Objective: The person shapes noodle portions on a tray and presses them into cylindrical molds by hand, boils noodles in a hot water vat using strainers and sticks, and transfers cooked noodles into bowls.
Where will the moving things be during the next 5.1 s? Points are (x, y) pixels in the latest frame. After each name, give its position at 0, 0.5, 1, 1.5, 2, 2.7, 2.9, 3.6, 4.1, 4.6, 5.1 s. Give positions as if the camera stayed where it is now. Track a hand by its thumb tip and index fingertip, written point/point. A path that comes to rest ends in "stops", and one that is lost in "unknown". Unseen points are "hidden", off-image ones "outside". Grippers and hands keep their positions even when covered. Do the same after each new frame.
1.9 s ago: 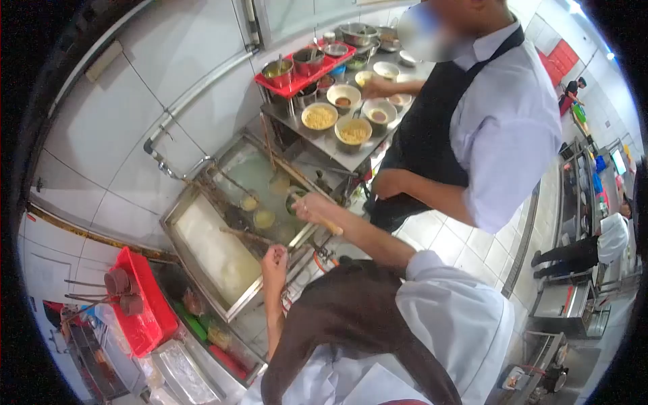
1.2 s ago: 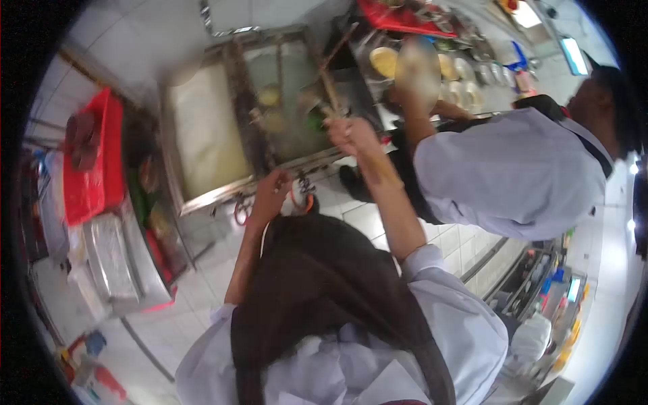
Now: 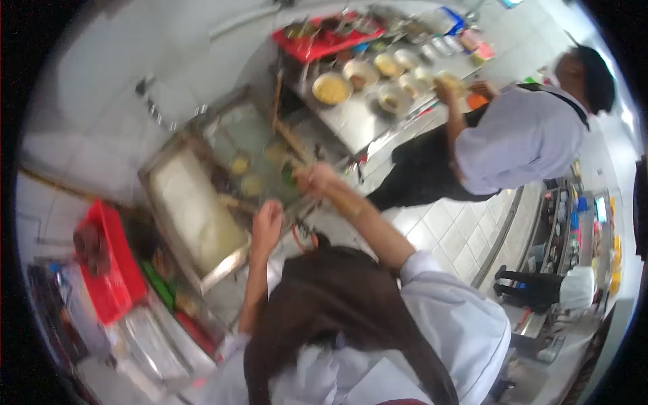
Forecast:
metal cup strainer with light wooden handle: (293, 172) (291, 169) (288, 174) (278, 177) (278, 176) (302, 152) (349, 97) (390, 7) (392, 11) (392, 6) (399, 4)
left hand: (281, 212)/(280, 207) (283, 226)/(283, 223) (295, 233)/(296, 229) (314, 186)/(325, 191) (325, 188)/(331, 190) (314, 250)/(316, 250) (310, 264)/(312, 264) (337, 200)/(338, 204) (333, 183)/(335, 188) (341, 175)/(341, 181) (403, 34)/(402, 34)
right hand: (302, 172)/(295, 175) (302, 171)/(294, 174) (305, 185)/(302, 187) (320, 189)/(322, 192) (362, 199)/(358, 200) (384, 184)/(388, 194) (416, 153)/(418, 163) (393, 26)/(393, 31) (390, 27)/(390, 31) (393, 27)/(393, 31) (411, 11)/(411, 14)

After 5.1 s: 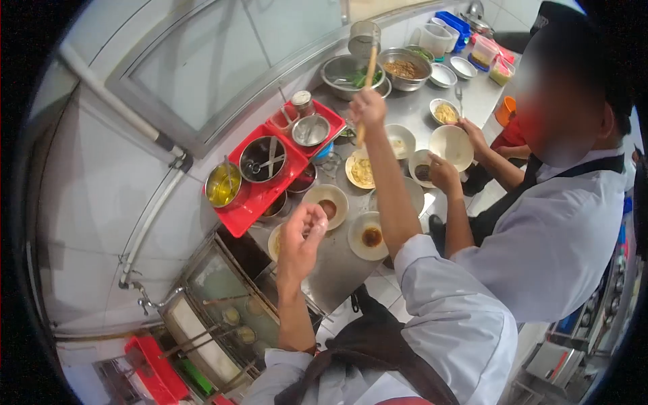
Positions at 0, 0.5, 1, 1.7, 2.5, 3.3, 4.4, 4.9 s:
metal cup strainer with light wooden handle: (367, 45) (267, 109) (125, 352) (134, 359) (134, 359) (134, 359) (134, 359) hidden
metal cup strainer with brown wooden handle: hidden hidden outside outside (158, 385) (165, 393) (167, 389) (158, 383)
left hand: (322, 221)/(322, 218) (281, 362)/(282, 358) outside outside (130, 392)/(131, 390) outside outside outside
right hand: (363, 89)/(363, 99) (245, 325)/(237, 336) outside outside outside (171, 390)/(171, 387) (169, 399)/(168, 397) outside

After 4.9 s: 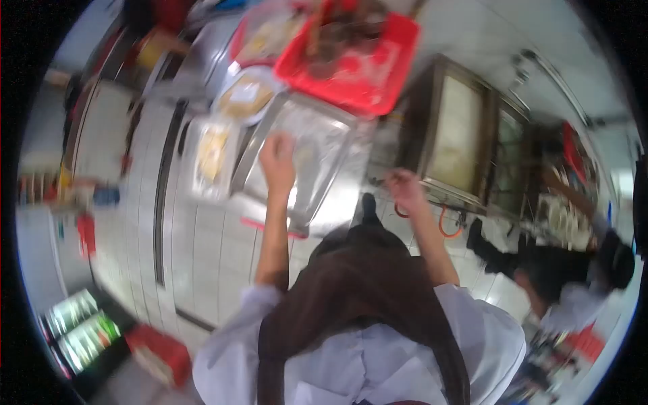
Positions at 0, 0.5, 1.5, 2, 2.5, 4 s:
left hand: (289, 141)/(287, 139) (404, 216)/(404, 213) (443, 226)/(434, 226) (476, 221)/(467, 218) (470, 245)/(467, 236) (509, 232)/(503, 231)
right hand: (400, 171)/(396, 173) (465, 248)/(461, 247) (625, 194)/(627, 192) (603, 184)/(608, 182) (535, 231)/(535, 230) (556, 252)/(554, 249)

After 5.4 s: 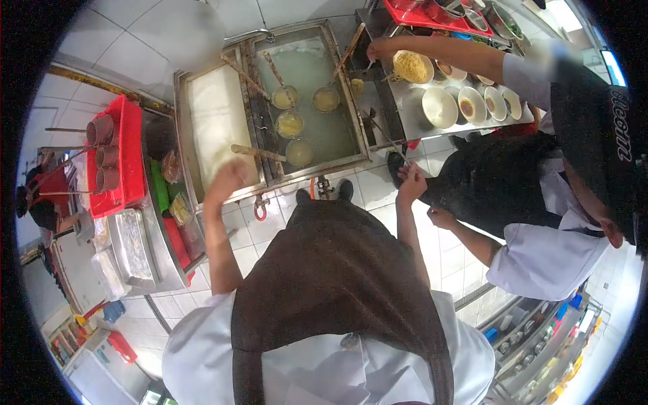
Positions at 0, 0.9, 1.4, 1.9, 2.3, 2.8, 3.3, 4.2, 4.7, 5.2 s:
noodle strainer with thick wooden handle: (297, 154) (297, 154) (297, 154) (297, 154) (295, 153) (298, 154) (298, 154) (289, 159) (298, 158) (296, 176)
long thin metal stirring utensil: (391, 143) (421, 153) (443, 116) (380, 140) (329, 157) (325, 157) (324, 156) (315, 157) (310, 158) hidden
left hand: (249, 168)/(250, 172) (230, 43)/(236, 57) (219, 71)/(209, 66) (256, 160)/(266, 166) (261, 181)/(264, 181) (269, 183)/(275, 182) (274, 171)/(280, 173) (269, 149)/(275, 160) (273, 160)/(276, 170) (245, 149)/(257, 159)
right hand: (413, 167)/(412, 162) (430, 169)/(430, 164) (455, 140)/(454, 136) (423, 164)/(419, 163) (349, 164)/(349, 161) (333, 160)/(332, 161) (325, 158)/(330, 160) (313, 158)/(316, 158) (312, 162)/(313, 163) (299, 154)/(307, 158)

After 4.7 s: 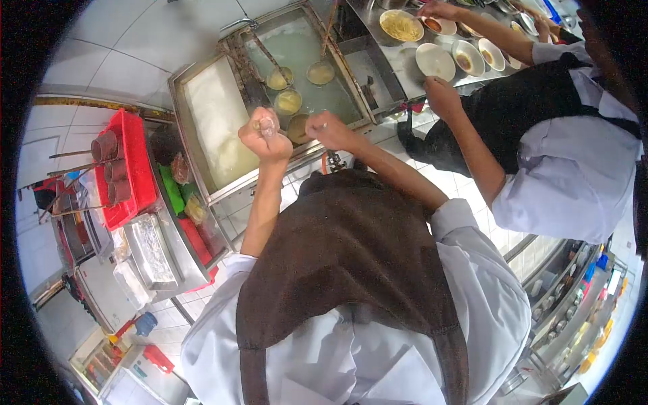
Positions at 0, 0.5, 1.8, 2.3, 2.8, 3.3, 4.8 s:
noodle strainer with thick wooden handle: (297, 128) (293, 145) stops
long thin metal stirring utensil: (309, 126) hidden (415, 153) (402, 126) (393, 127) (318, 110) (328, 113)
left hand: (263, 117)/(270, 131) (237, 117)/(252, 128) (250, 149)/(254, 144) (213, 142)/(212, 109) (289, 63)/(288, 71) (252, 64)/(252, 80) (233, 75)/(238, 93)
right hand: (312, 129)/(313, 130) (300, 128)/(309, 131) (430, 154)/(420, 156) (415, 139)/(407, 133) (397, 128)/(388, 132) (322, 113)/(323, 112) (335, 111)/(335, 108)

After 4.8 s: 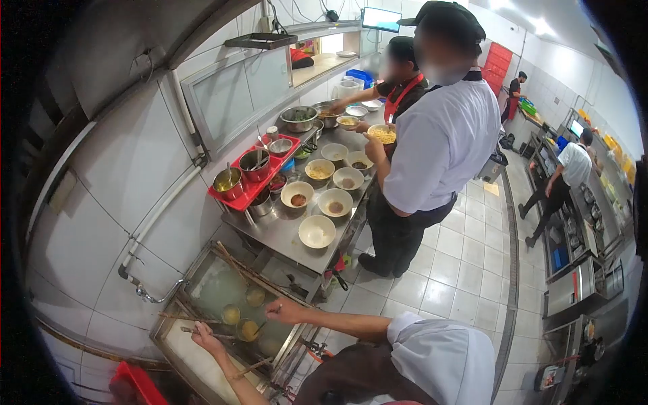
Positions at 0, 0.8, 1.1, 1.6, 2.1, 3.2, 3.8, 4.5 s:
long thin metal stirring utensil: (267, 319) (330, 293) (352, 283) (332, 283) (323, 277) hidden hidden hidden
left hand: (195, 322)/(205, 333) (205, 330)/(205, 328) (201, 359)/(196, 353) outside outside unknown
right hand: (270, 315)/(270, 313) (351, 274)/(350, 281) (343, 279)/(339, 279) (320, 285)/(318, 287) (323, 281)/(319, 280) unknown

